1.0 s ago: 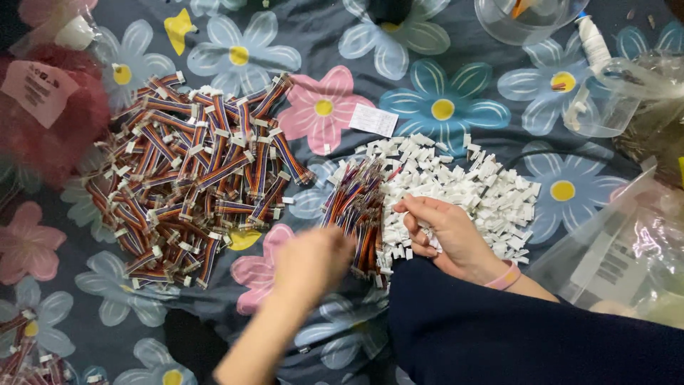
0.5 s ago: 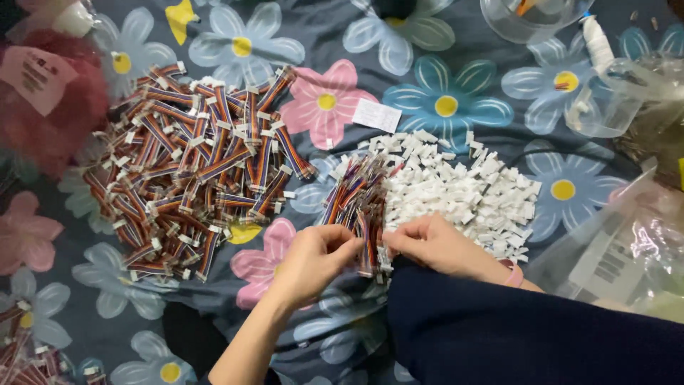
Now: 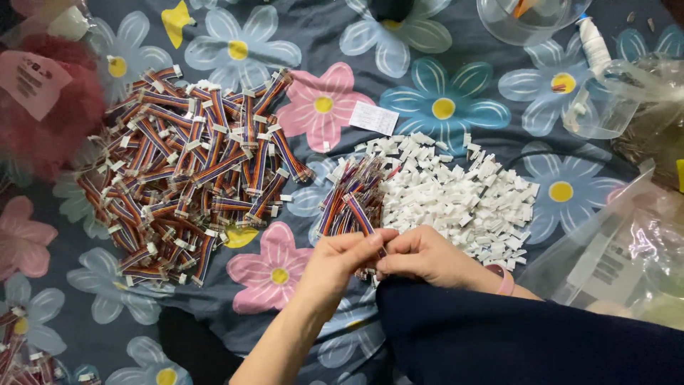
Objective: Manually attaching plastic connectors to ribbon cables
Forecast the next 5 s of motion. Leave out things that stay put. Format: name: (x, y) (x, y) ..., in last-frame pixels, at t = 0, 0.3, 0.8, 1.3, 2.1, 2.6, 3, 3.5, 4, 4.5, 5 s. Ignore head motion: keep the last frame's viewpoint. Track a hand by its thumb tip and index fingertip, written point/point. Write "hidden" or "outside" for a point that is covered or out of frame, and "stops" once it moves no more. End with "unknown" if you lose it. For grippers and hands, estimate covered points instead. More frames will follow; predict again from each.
multicolored ribbon cable: (361, 218) (359, 243) (380, 276) (372, 247) (375, 268) (374, 260) stops
white plastic connector: hidden hidden hidden (384, 235) (389, 253) (387, 246) stops
handful of white plastic connectors: hidden hidden hidden (412, 237) (405, 239) hidden hidden hidden (418, 255) (417, 234) (416, 234)
left hand: (379, 239)/(392, 239) (361, 220)/(377, 217) (396, 258)/(409, 263) (373, 236)/(382, 236) (387, 264)/(395, 263) (381, 262)/(386, 266) (377, 255)/(379, 265) stops
right hand: (378, 268)/(385, 282) (384, 257)/(391, 268) (383, 231)/(375, 242) (400, 228)/(380, 217) (388, 254)/(371, 237) (393, 244)/(382, 244) (393, 243)/(381, 241) (390, 243)/(381, 240) stops

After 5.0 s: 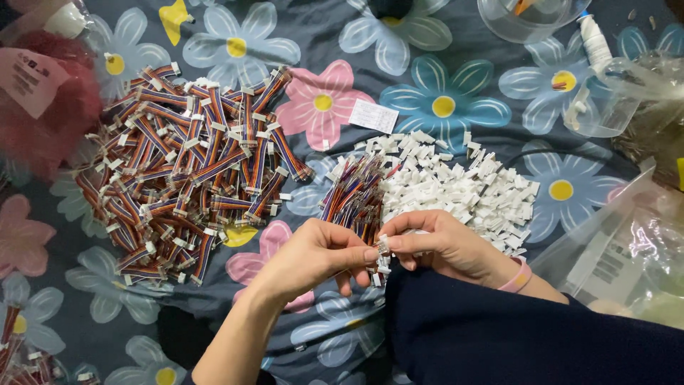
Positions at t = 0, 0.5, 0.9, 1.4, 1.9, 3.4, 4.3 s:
multicolored ribbon cable: (374, 257) (375, 257) (375, 256) (375, 257) (376, 257) (239, 133) (224, 73)
white plastic connector: (385, 244) (385, 245) (385, 244) (386, 245) (384, 248) (258, 115) hidden
left hand: (376, 257)/(376, 264) (377, 258)/(377, 264) (377, 256)/(377, 263) (376, 258)/(376, 264) (382, 264)/(376, 271) (285, 167)/(278, 161) (360, 240)/(362, 247)
right hand: (389, 246)/(382, 239) (388, 245)/(383, 240) (389, 245)/(382, 240) (390, 246)/(385, 241) (388, 248)/(383, 242) (398, 208)/(390, 212) (379, 239)/(383, 256)

